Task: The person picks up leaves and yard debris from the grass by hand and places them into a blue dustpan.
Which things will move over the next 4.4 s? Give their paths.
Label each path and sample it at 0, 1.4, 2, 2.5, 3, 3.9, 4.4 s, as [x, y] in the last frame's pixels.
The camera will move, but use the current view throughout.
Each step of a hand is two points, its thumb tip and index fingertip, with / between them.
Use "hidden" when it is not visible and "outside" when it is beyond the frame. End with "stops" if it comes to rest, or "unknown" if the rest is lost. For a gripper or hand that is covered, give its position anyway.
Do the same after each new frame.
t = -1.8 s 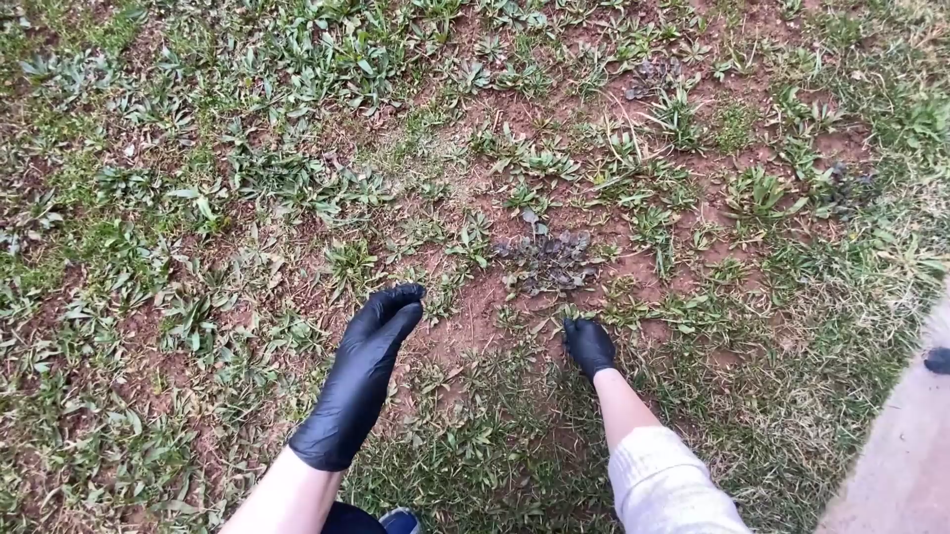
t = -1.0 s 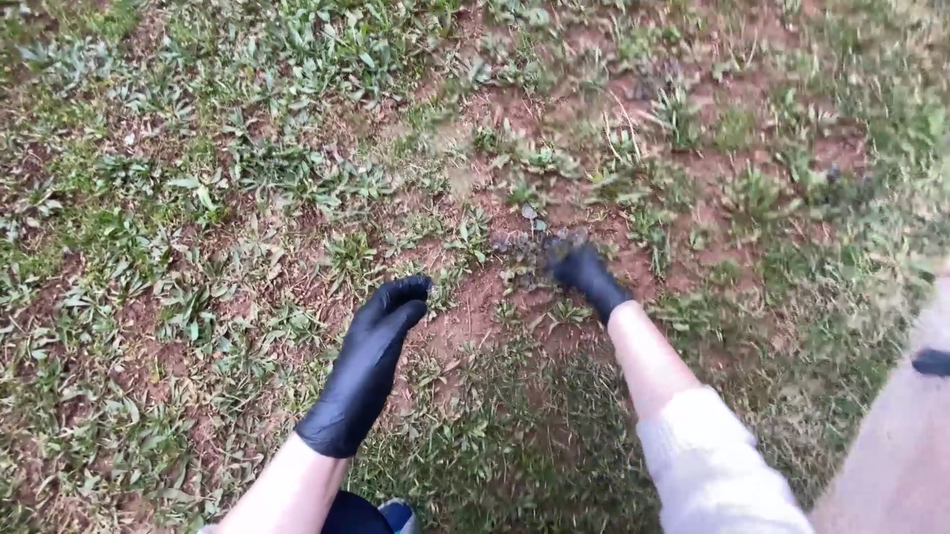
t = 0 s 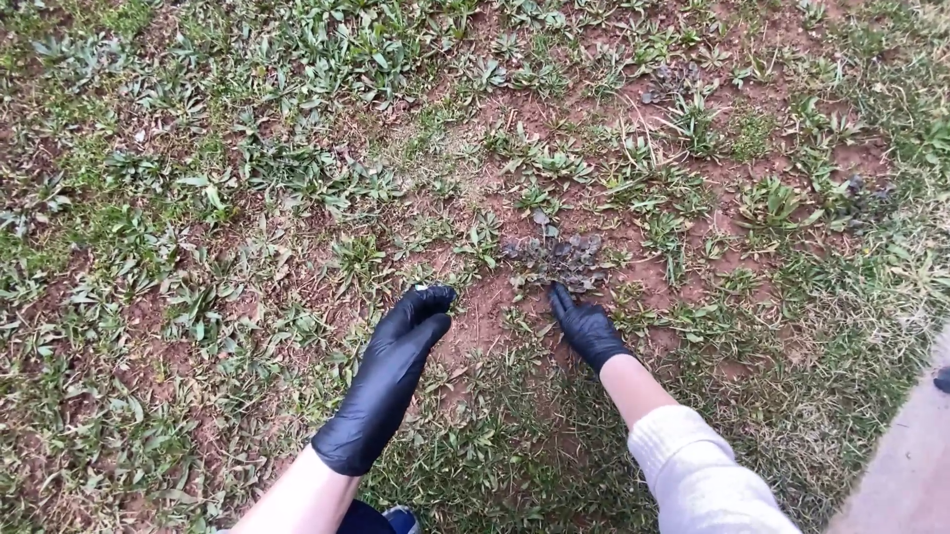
right hand: [592, 316]/[549, 288] [566, 303]/[565, 306] [567, 300]/[567, 292] [575, 297]/[580, 301] [575, 303]/[576, 307] [639, 346]/[631, 322] [623, 317]/[648, 339]

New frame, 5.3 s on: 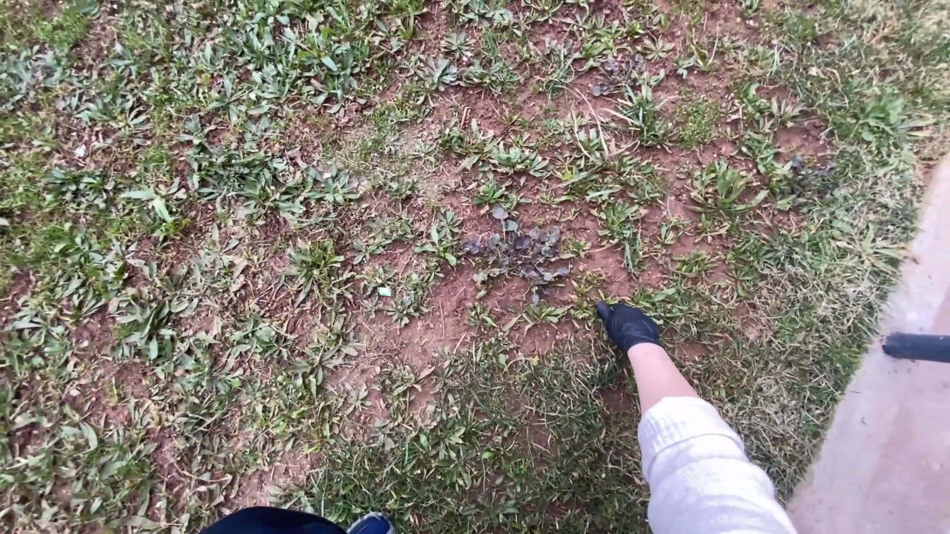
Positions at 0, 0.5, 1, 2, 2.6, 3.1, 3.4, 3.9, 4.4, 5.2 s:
right hand: [598, 298]/[611, 319] [595, 306]/[609, 322] [595, 302]/[604, 319] [597, 306]/[596, 320] [579, 300]/[577, 307] [636, 335]/[630, 297] [628, 321]/[639, 305] [630, 314]/[640, 316] [641, 320]/[647, 324] [563, 328]/[571, 338]

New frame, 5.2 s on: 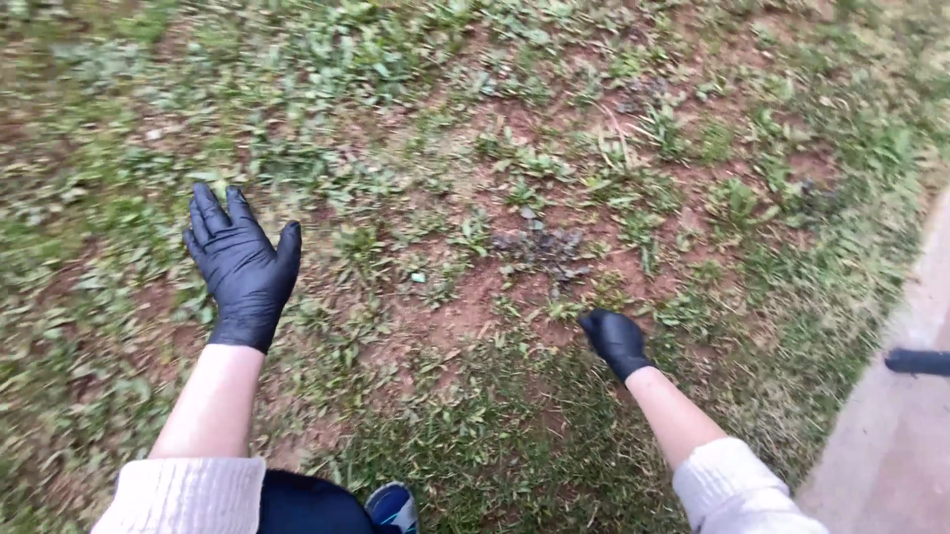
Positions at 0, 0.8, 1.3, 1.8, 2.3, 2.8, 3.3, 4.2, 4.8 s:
blue plastic dustpan: hidden outside outside outside [334, 284] [365, 203] [307, 157] [268, 122] [260, 116]
left hand: [296, 228]/[230, 190] outside unknown
right hand: [579, 315]/[585, 327] [560, 328]/[575, 315] [564, 328]/[575, 325] [535, 330]/[542, 328] [405, 275]/[406, 286] [425, 174]/[434, 160] [525, 225]/[530, 227] [483, 260]/[464, 238] [479, 260]/[491, 255]

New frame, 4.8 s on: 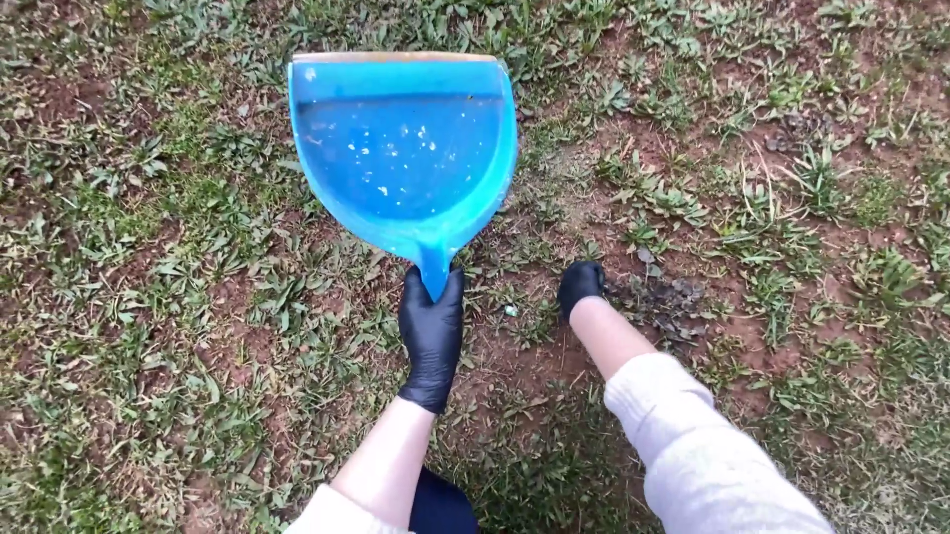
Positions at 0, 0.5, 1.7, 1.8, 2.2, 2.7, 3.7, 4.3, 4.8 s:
blue plastic dustpan: [405, 154] [396, 157] [448, 160] [469, 166] [423, 152] [381, 150] [281, 147] [283, 154] [290, 153]
green leafy weed: [583, 258] [584, 262] [618, 247] [590, 218] [354, 199] stops
left hand: [468, 264]/[451, 262] [460, 272]/[442, 271] [478, 280]/[458, 276] [483, 283]/[466, 278] [474, 255]/[457, 254] [453, 239]/[440, 243] [378, 255]/[365, 257] [377, 260]/[366, 262] [384, 262]/[375, 264]
right hand: [566, 294]/[581, 291] [577, 295]/[582, 299] [595, 245]/[605, 262] [568, 221]/[580, 235] [549, 168]/[557, 142] [569, 274]/[554, 251] [551, 219]/[556, 214] [537, 219]/[555, 227] [540, 215]/[557, 227]

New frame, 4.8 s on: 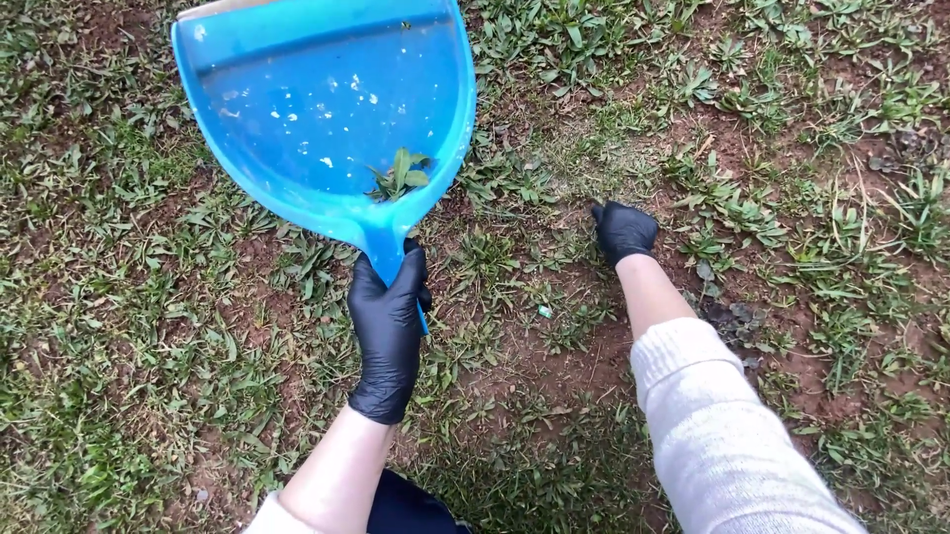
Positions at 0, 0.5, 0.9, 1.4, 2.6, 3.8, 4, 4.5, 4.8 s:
blue plastic dustpan: [331, 113] [328, 116] [337, 116] [376, 108] [575, 202] [556, 155] [540, 155] [614, 169] [680, 131]
weed with soil-covered root: [601, 205] [608, 209] [613, 209] [640, 248] [567, 197] [526, 181] stops
left hand: [420, 250]/[410, 250] [419, 251]/[408, 254] [423, 249]/[411, 252] [443, 250]/[433, 250] [537, 308]/[515, 275] [549, 260]/[525, 248] [537, 259]/[511, 249] [619, 289]/[601, 280] [681, 265]/[664, 254]
right hand: [590, 209]/[606, 225] [606, 204]/[611, 224] [610, 208]/[610, 226] [648, 242]/[654, 249] [567, 211]/[578, 199] [733, 412]/[738, 398] [831, 449]/[834, 438] [861, 332]/[816, 286] [821, 327]/[795, 286]

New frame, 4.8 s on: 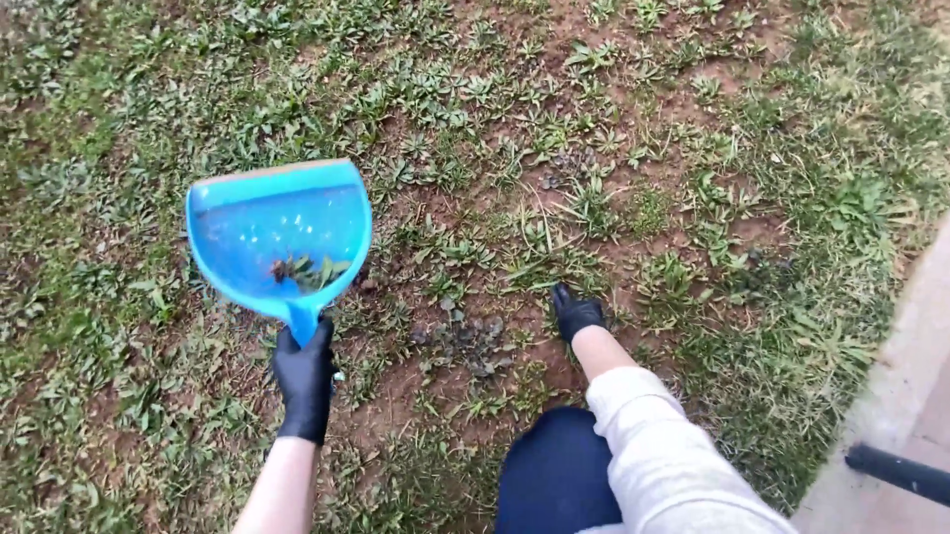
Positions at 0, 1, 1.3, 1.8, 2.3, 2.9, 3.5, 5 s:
blue plastic dustpan: [282, 240] [361, 184] [371, 199] [396, 202] [466, 215] [392, 169] [360, 171] [367, 180]
thin pale twig: hidden hidden hidden [568, 301] [493, 245] [324, 167] stops
left hand: [328, 323]/[319, 319] [355, 284]/[352, 278] [361, 290]/[359, 282] [385, 284]/[375, 289] [438, 292]/[429, 278] [386, 252]/[378, 253] [355, 258]/[345, 255] [359, 263]/[350, 262]
right hand: [573, 314]/[552, 287] [578, 299]/[575, 299] [580, 297]/[576, 300] [580, 305]/[581, 312] [539, 255]/[539, 256] [572, 258]/[571, 266] [546, 270]/[562, 259] [572, 273]/[578, 291]

